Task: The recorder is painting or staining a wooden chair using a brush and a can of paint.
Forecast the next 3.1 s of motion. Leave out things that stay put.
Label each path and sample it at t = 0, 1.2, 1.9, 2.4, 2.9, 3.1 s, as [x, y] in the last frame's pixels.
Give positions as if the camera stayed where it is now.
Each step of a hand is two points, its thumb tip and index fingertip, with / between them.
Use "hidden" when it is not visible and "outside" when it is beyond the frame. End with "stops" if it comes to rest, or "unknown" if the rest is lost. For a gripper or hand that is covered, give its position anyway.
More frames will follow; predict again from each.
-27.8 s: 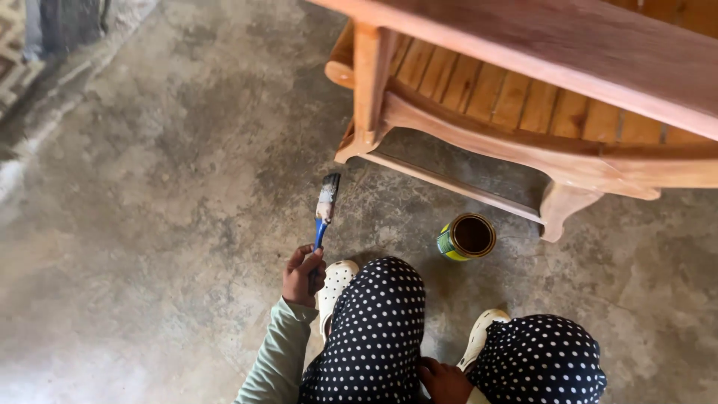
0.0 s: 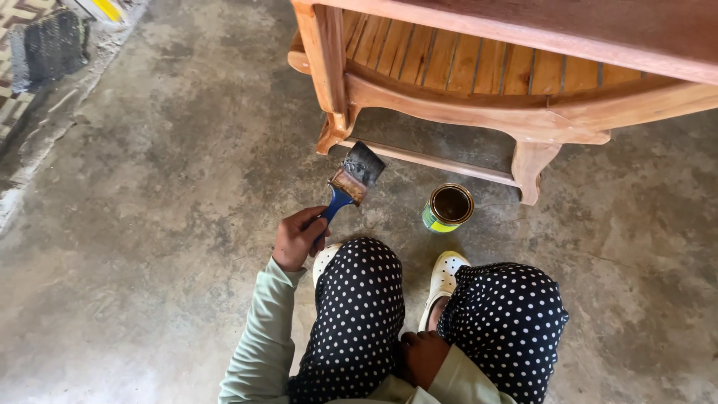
blue-handled paintbrush: [347, 189] [414, 247] [387, 174] [374, 170] [374, 158] [375, 157]
left hand: [323, 223]/[329, 213] [389, 315]/[382, 281] [371, 323]/[360, 280] [361, 306]/[366, 286] stops
right hand: [409, 363]/[412, 356] [397, 271]/[389, 260] [389, 188]/[389, 190] [377, 183]/[387, 167] [380, 170]/[387, 157] [380, 168]/[388, 157]

